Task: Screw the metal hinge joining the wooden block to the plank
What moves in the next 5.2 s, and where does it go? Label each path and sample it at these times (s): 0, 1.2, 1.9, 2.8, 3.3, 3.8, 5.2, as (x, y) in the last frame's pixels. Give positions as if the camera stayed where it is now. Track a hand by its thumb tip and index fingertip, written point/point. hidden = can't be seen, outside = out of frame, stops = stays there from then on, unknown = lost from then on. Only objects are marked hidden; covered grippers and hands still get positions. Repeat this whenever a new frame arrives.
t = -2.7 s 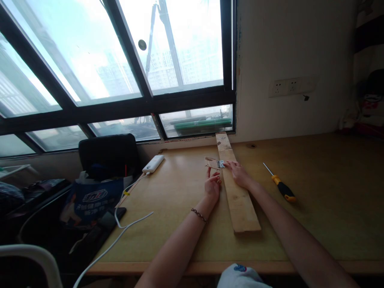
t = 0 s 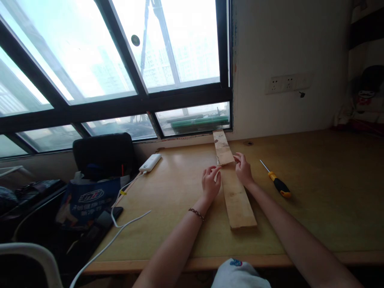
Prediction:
small hinged wooden block: (226, 159) (213, 154) (208, 163) (210, 168) stops
left hand: (221, 173)/(223, 168) (220, 173)/(213, 161) (212, 170)/(209, 167) (214, 172)/(215, 172) (225, 180)/(223, 174) (224, 182)/(224, 174) (227, 183)/(225, 175)
right hand: (239, 164)/(236, 153) (231, 166)/(228, 152) (240, 166)/(241, 159) (240, 167)/(239, 160) unknown

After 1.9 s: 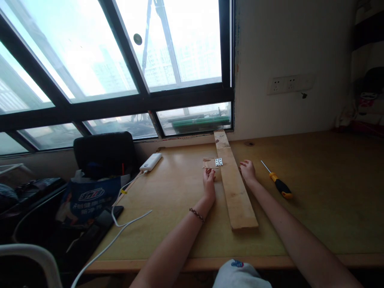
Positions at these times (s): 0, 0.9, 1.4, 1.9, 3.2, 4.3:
long wooden plank with metal hinge: (232, 178) (232, 178) (232, 178) (232, 179) (233, 179) (301, 150)
small hinged wooden block: (209, 163) (211, 168) (211, 168) (210, 168) (210, 168) (270, 139)
left hand: (213, 170)/(210, 167) (215, 172)/(217, 172) (226, 180)/(224, 175) (225, 183)/(225, 175) (228, 184)/(226, 175) (300, 165)/(288, 158)

